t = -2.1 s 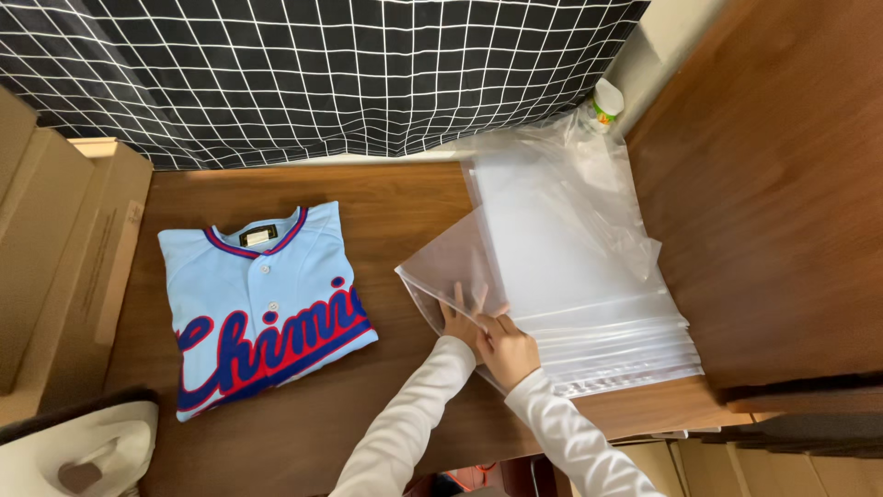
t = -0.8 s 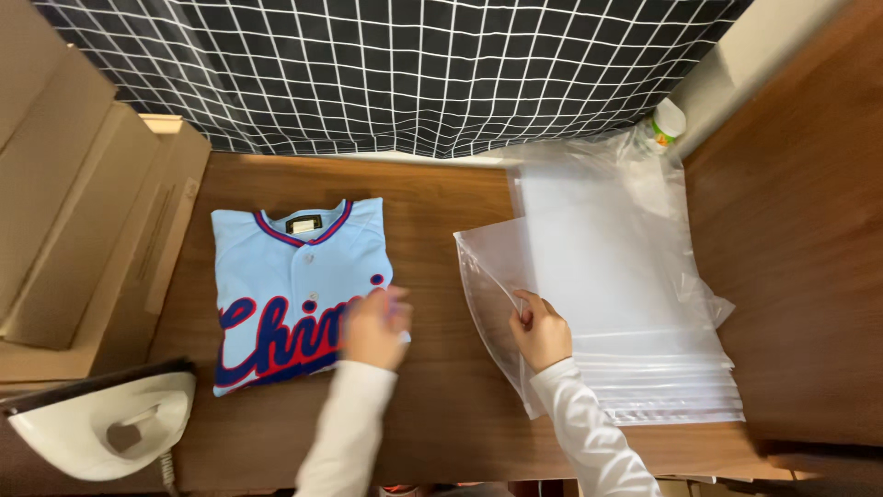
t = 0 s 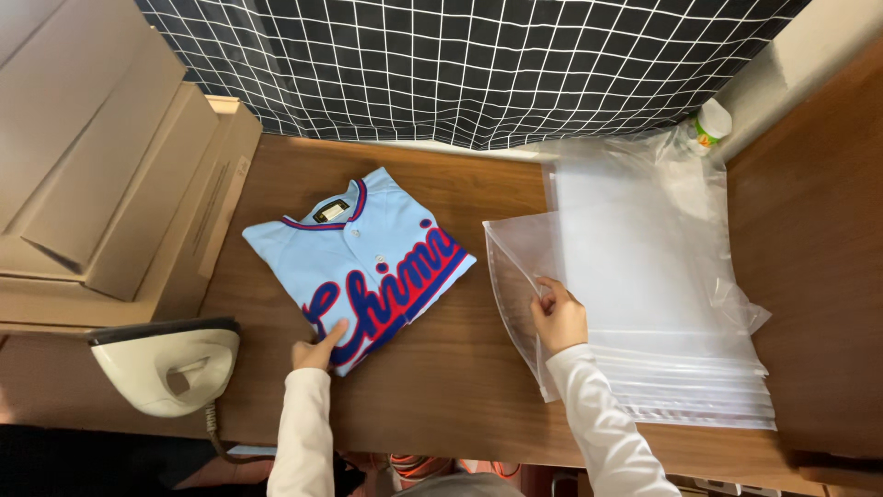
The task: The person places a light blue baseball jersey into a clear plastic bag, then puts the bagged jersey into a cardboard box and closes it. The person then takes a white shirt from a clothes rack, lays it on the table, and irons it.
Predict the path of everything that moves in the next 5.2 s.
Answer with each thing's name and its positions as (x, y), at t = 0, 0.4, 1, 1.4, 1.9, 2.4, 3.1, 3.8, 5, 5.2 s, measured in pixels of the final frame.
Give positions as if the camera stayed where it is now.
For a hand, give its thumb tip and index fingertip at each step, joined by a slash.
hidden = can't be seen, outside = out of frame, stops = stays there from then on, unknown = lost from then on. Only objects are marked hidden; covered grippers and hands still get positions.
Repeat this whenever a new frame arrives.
light blue baseball jersey: (362, 269) (378, 275) (403, 290) (412, 280) (421, 273) (425, 269) (431, 271) (442, 274) (451, 277) (450, 276)
clear plastic bag: (618, 297) (615, 289) (618, 288) (614, 287) (610, 278) (611, 286) (610, 280) (622, 288) (627, 284) (625, 281)
left hand: (360, 330)/(323, 346) (381, 314)/(389, 316) (424, 335)/(435, 338) (444, 315)/(457, 317) (470, 322)/(461, 318) (475, 309)/(460, 313) (491, 330)/(480, 325) (510, 321)/(488, 325) (511, 335)/(511, 345) (521, 340)/(517, 353)
right hand: (537, 307)/(539, 290) (527, 293)/(530, 279) (541, 275)/(542, 265) (515, 290)/(516, 276) (503, 333)/(520, 289) (506, 349)/(511, 320) (515, 353)/(519, 345) (516, 355)/(522, 350) (532, 369)/(536, 351) (530, 353)/(551, 352)

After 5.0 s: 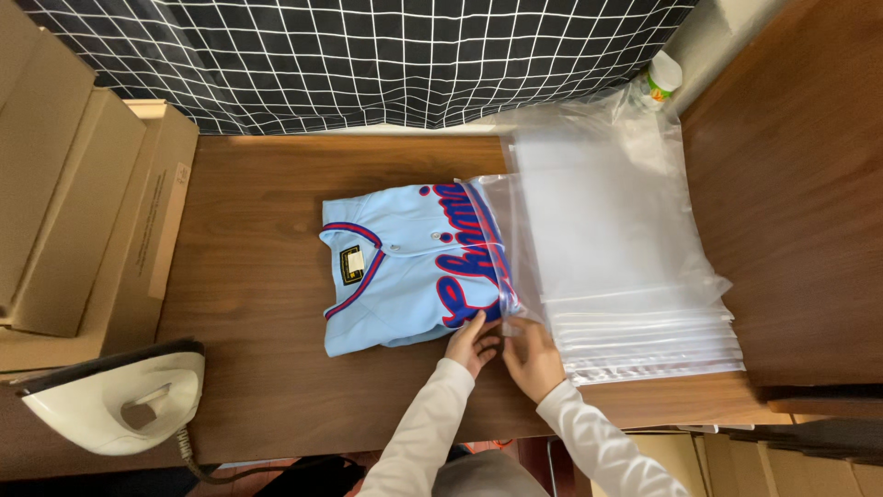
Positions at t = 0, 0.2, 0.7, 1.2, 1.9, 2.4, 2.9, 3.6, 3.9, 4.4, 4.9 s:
light blue baseball jersey: (419, 265) (419, 264) (423, 265) (424, 268) (434, 277) (446, 289) (455, 297) (469, 294) (476, 290) (476, 280) (471, 276)
clear plastic bag: (593, 251) (592, 247) (589, 255) (592, 258) (602, 251) (600, 236) (597, 239) (579, 213) (572, 201) (561, 209) (559, 212)
left hand: (487, 316)/(489, 324) (498, 319)/(496, 331) (501, 309)/(492, 310) (434, 368)/(445, 369) (403, 279)/(364, 275) (395, 286)/(375, 306) (420, 248)/(394, 231) (444, 249)/(445, 235) (449, 247)/(451, 231) (391, 277)/(377, 291) (448, 354)/(437, 349)
right hand: (510, 348)/(512, 329) (507, 331)/(528, 327) (500, 328)/(501, 328) (511, 315)/(518, 320) (487, 243)/(492, 232) (486, 246)/(501, 231) (472, 219)/(486, 204) (456, 228)/(461, 223) (455, 215)/(451, 214) (520, 286)/(526, 265) (554, 327)/(562, 318)

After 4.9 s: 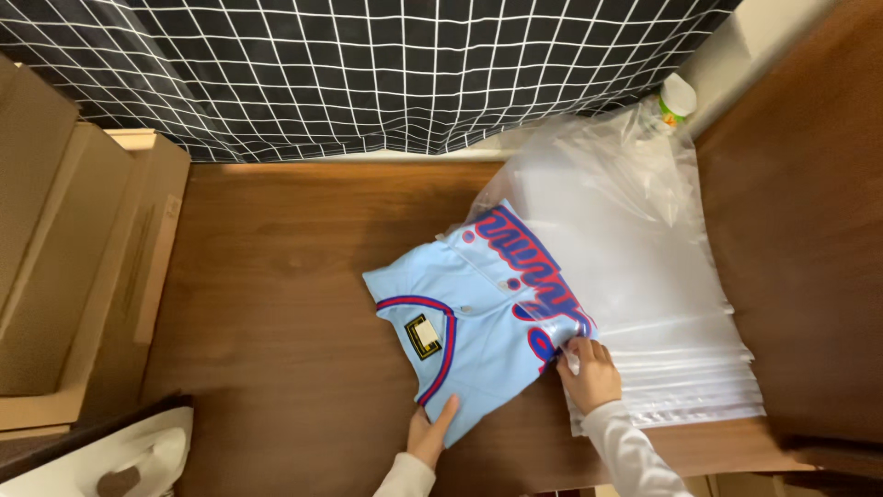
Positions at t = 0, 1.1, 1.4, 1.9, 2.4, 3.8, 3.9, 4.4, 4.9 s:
light blue baseball jersey: (477, 315) (500, 286) (499, 288) (502, 299) (519, 291) (518, 289) (518, 291) (527, 297) (543, 280)
clear plastic bag: (570, 246) (589, 248) (590, 249) (594, 257) (615, 264) (589, 251) stops
left hand: (454, 403)/(442, 392) (504, 363)/(480, 357) (466, 381)/(461, 385) (438, 287)/(417, 299) (477, 281)/(428, 281) (405, 242)/(393, 256) (430, 240)/(423, 254) (469, 267)/(454, 258) (477, 254)/(452, 252)
right hand: (564, 368)/(573, 358) (536, 368)/(538, 362) (546, 361)/(549, 359) (480, 257)/(479, 236) (496, 238)/(497, 238) (473, 248)/(476, 243) (468, 249)/(473, 239) (472, 239)/(469, 240) (469, 245)/(470, 246)

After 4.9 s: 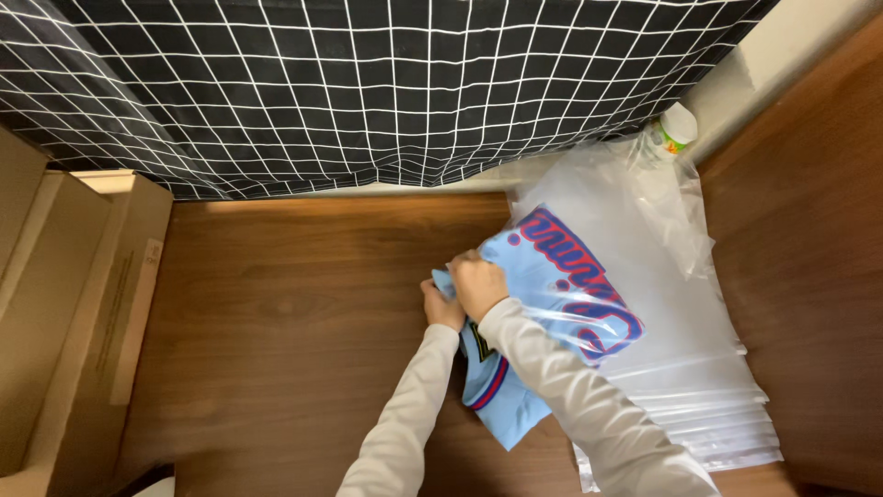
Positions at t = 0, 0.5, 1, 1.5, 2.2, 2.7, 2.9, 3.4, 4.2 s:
light blue baseball jersey: (538, 318) (526, 313) (529, 306) (535, 297) (563, 333) (564, 320) (570, 317) (609, 305) (609, 306)
clear plastic bag: (582, 284) (577, 280) (578, 278) (584, 287) (592, 326) (594, 322) (594, 320) (590, 322) (582, 326)
left hand: (469, 288)/(443, 284) (461, 401)/(457, 415) (512, 381)/(505, 377) (520, 373)/(507, 368) (541, 410)/(539, 401) (497, 356)/(505, 362) (500, 341)/(513, 343) (559, 328)/(578, 337) (507, 476)/(508, 485)
right hand: (460, 278)/(461, 279) (566, 362)/(568, 355) (553, 402)/(562, 392) (551, 408)/(548, 400) (542, 473)/(553, 469) (487, 382)/(492, 357) (488, 388)/(487, 358) (502, 408)/(484, 372) (557, 488)/outside

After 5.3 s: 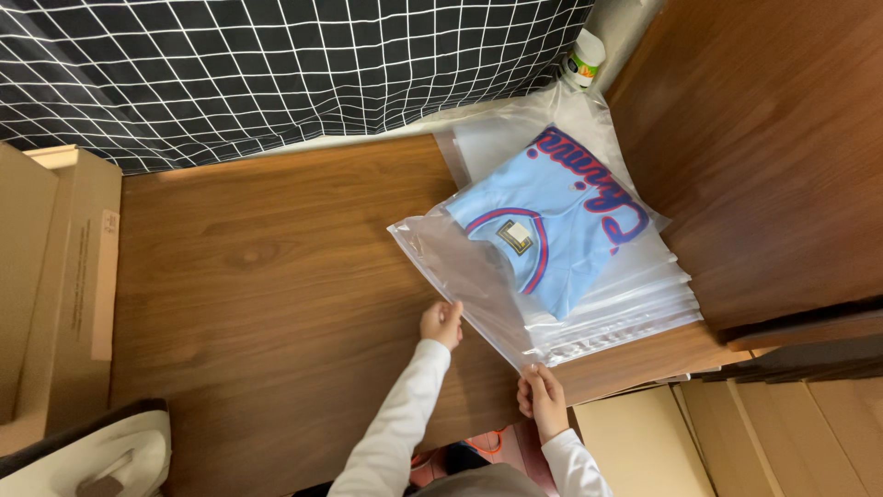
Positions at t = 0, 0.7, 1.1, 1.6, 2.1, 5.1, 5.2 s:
light blue baseball jersey: (550, 218) (551, 223) (554, 226) (559, 231) (573, 238) hidden hidden
clear plastic bag: (527, 240) (531, 244) (535, 244) (554, 254) (576, 264) hidden hidden
left hand: (461, 309)/(456, 325) (397, 243)/(395, 256) (402, 244)/(398, 244) (448, 288)/(453, 259) (512, 274)/(507, 295) (776, 386)/(778, 387) (870, 388)/(874, 384)
right hand: (527, 378)/(532, 393) (533, 385)/(537, 400) (559, 367)/(554, 361) (608, 300)/(610, 311) (655, 283)/(658, 265) outside outside

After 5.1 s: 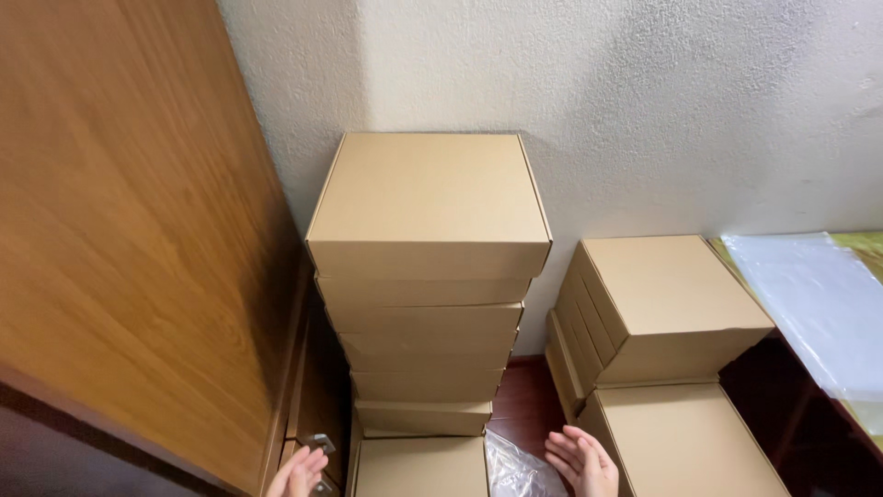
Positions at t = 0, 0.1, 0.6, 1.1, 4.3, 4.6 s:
brown cardboard box: (429, 197) (429, 197) (430, 206) (435, 207) outside outside
left hand: (295, 478)/(308, 458) (297, 427)/(304, 411) (307, 257)/(298, 250) (323, 243)/(317, 233) unknown
right hand: (582, 447)/(566, 437) (577, 411)/(560, 400) (549, 263)/(552, 254) (546, 253)/(546, 251) outside outside

